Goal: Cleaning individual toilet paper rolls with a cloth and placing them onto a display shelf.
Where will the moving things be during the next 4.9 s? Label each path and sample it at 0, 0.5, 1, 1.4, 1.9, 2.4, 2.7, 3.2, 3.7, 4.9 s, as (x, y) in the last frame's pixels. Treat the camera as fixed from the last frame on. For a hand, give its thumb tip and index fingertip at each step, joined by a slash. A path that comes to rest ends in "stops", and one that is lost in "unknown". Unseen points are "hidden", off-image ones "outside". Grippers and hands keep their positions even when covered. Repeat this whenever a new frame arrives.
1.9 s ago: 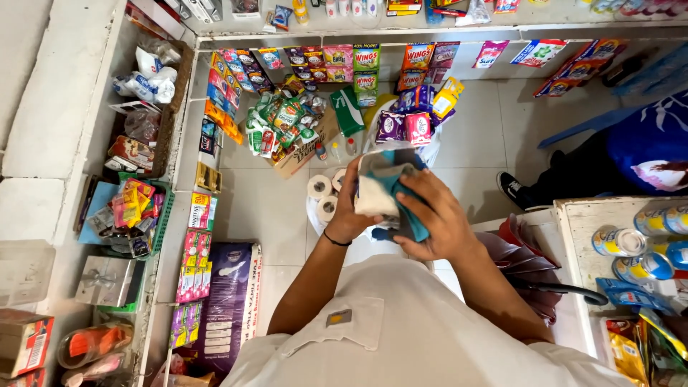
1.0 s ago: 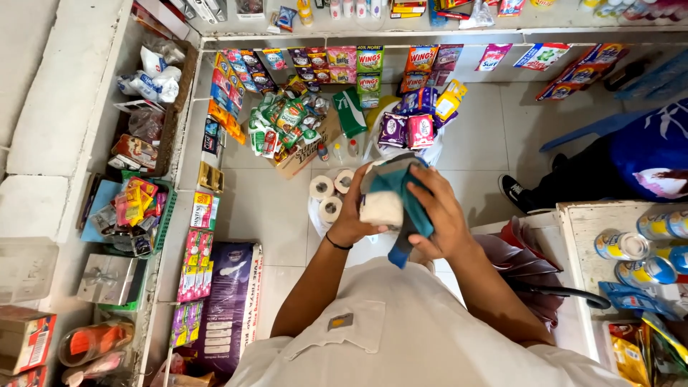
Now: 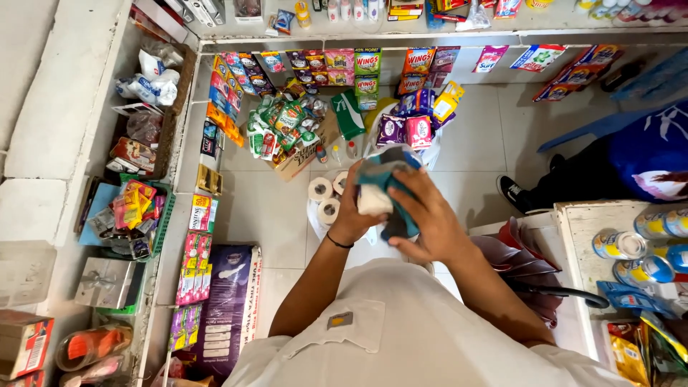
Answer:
wrapped white toilet paper roll: (376, 197) (384, 205) (386, 204) (383, 207) (386, 175) (395, 202) (385, 188) (387, 190) (384, 190) (378, 173)
teal and grey cloth: (391, 187) (393, 186) (393, 188) (390, 193) (388, 205) (402, 176) (403, 167) (401, 171) (393, 175) (411, 158)
left hand: (385, 222)/(366, 159) (395, 222)/(374, 164) (401, 223)/(382, 171) (405, 223)/(390, 181) (392, 211)/(366, 160) (403, 226)/(382, 171) (396, 217)/(366, 163) (397, 216)/(372, 160) (396, 209)/(370, 161) (363, 174)/(376, 155)
right hand: (387, 241)/(389, 187) (389, 237)/(389, 185) (388, 227)/(390, 179) (387, 228)/(387, 181) (401, 219)/(395, 193) (418, 190)/(418, 171) (394, 203)/(402, 167) (405, 199)/(403, 170) (397, 208)/(397, 174) (406, 193)/(417, 156)

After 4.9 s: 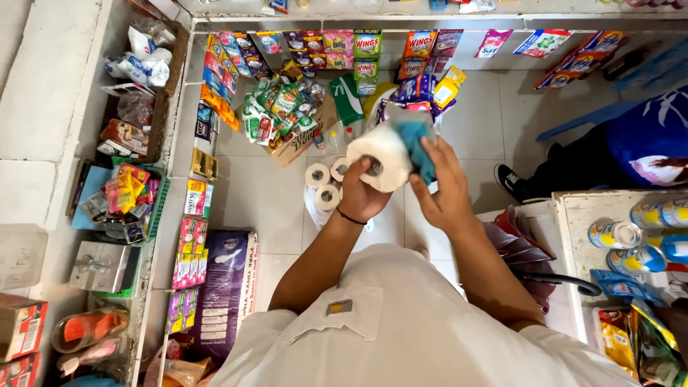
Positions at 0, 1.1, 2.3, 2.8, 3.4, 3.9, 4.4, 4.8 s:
wrapped white toilet paper roll: (380, 158) (398, 167) (395, 170) (391, 173) (385, 164) (391, 155) (391, 170) (375, 187)
teal and grey cloth: (415, 143) (437, 169) (427, 182) (428, 174) (431, 159) (426, 142) (414, 152) (390, 165)
left hand: (364, 159)/(378, 140) (389, 181)/(381, 144) (390, 189)/(373, 146) (387, 193)/(375, 146) (372, 182)/(368, 154) (384, 189)/(372, 144) (387, 199)/(373, 142) (384, 218)/(376, 155)
right hand: (409, 180)/(422, 141) (425, 173)/(435, 174) (416, 185)/(426, 184) (418, 179)/(427, 179) (425, 159)/(428, 163) (388, 192)/(429, 142) (390, 204)/(409, 153) (405, 201)/(395, 166)

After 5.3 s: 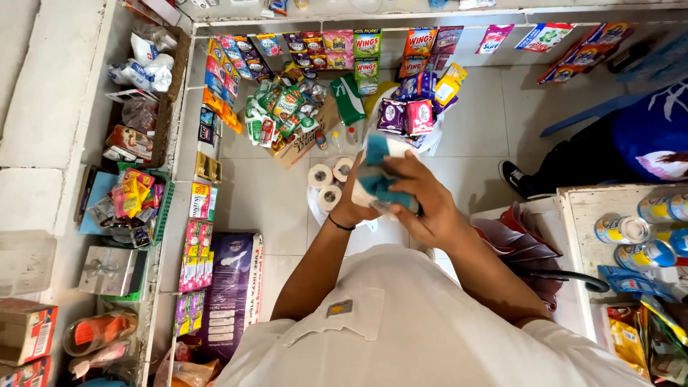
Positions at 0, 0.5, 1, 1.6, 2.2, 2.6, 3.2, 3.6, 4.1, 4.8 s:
wrapped white toilet paper roll: (383, 174) (387, 171) (387, 188) (393, 169) (392, 187) (393, 188) (396, 190) (394, 191) (396, 183) (396, 186)
teal and grey cloth: (381, 177) (381, 182) (402, 169) (395, 186) (410, 169) (396, 177) (421, 170) (413, 171) (420, 203) (424, 203)
left hand: (383, 202)/(389, 147) (392, 213)/(384, 149) (387, 217)/(377, 146) (389, 212)/(381, 146) (395, 215)/(383, 148) (406, 215)/(389, 153) (398, 222)/(391, 155) stops
right hand: (391, 206)/(390, 186) (392, 203)/(389, 182) (407, 186)/(404, 169) (404, 204)/(401, 186) (414, 191)/(412, 174) (406, 203)/(401, 191) (421, 183)/(418, 171) (419, 198)/(415, 188) (404, 216)/(418, 214) (409, 203)/(420, 202)

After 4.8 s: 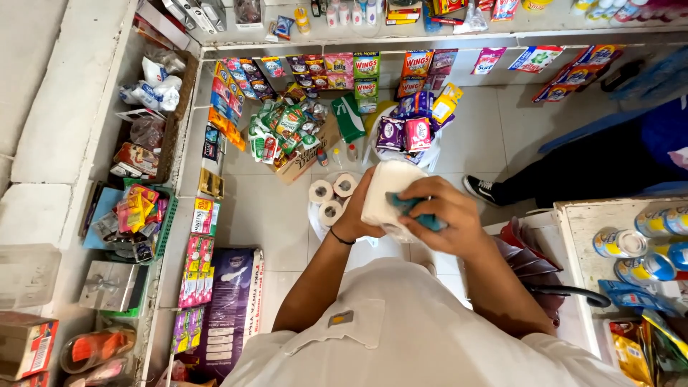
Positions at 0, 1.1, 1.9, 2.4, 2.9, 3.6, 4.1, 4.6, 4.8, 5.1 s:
wrapped white toilet paper roll: (391, 197) (392, 196) (394, 198) (398, 214) (398, 234) (409, 235) (400, 226) (398, 222) (393, 217) (390, 215)
teal and grey cloth: (417, 211) (418, 208) (428, 193) (414, 209) (406, 223) (416, 215) (410, 225) (423, 212) (414, 226) (418, 219)
left hand: (393, 233)/(389, 165) (392, 234)/(386, 168) (394, 231)/(389, 170) (401, 242)/(403, 178) (403, 249)/(415, 191) (407, 250)/(418, 197) (393, 252)/(408, 187) (382, 250)/(400, 185) (374, 249)/(394, 178) (369, 246)/(393, 173)
right hand: (403, 211)/(413, 210) (402, 210)/(413, 210) (408, 198)/(420, 200) (397, 211)/(407, 211) (391, 221)/(401, 222) (398, 216)/(406, 215) (397, 225)/(406, 223) (404, 215)/(413, 213) (398, 229)/(406, 228) (400, 220)/(410, 218)

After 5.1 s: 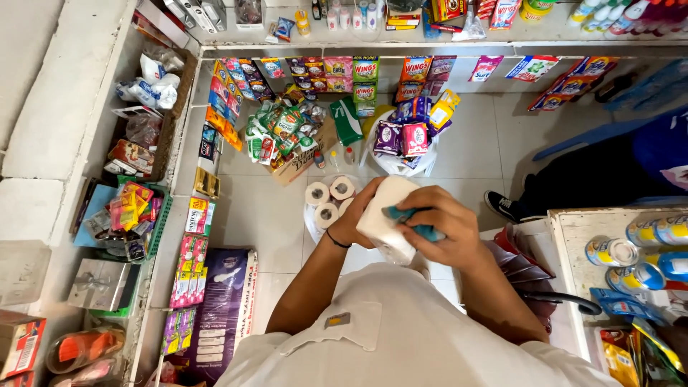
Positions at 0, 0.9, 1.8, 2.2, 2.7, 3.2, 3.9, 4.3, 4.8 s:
wrapped white toilet paper roll: (389, 218) (394, 220) (395, 218) (398, 187) (522, 279) outside outside outside outside
teal and grey cloth: (417, 223) (412, 221) (442, 203) (434, 199) (559, 310) outside outside outside outside
left hand: (368, 249)/(392, 177) (389, 251)/(397, 185) (389, 253)/(394, 182) (402, 227)/(398, 172) (468, 296)/(541, 238) outside outside outside outside
right hand: (400, 223)/(410, 222) (397, 221)/(404, 220) (421, 198)/(432, 199) (404, 229)/(431, 168) (485, 305)/(570, 285) outside outside outside outside

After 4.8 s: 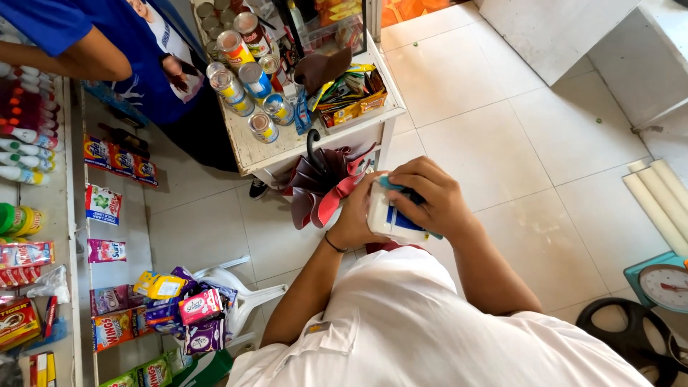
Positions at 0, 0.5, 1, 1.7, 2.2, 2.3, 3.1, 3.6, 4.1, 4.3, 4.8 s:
wrapped white toilet paper roll: (396, 212) (338, 206) (304, 356) (307, 347) (311, 342) (313, 350) (304, 344) (317, 341) (317, 347) (316, 339) (300, 341)
teal and grey cloth: (402, 193) (331, 200) (286, 379) (328, 348) (297, 329) (304, 336) (323, 344) (306, 331) (318, 336) (282, 325) (266, 329)
left hand: (397, 240)/(387, 171) (357, 238)/(322, 183) (334, 352)/(268, 373) (349, 335)/(279, 370) (344, 327)/(277, 366) (344, 333)/(277, 375) (343, 327)/(279, 367) (345, 331)/(277, 363) (351, 342)/(277, 369) (349, 342)/(278, 371) (342, 323)/(275, 375)
right hand: (387, 198)/(389, 187) (359, 212)/(324, 210) (303, 349)/(280, 380) (343, 351)/(316, 359) (310, 334)/(284, 347) (319, 340)/(294, 354) (330, 337)/(313, 356) (314, 328)/(293, 345) (329, 336)/(307, 353) (298, 328)/(274, 340) (333, 333)/(249, 341)

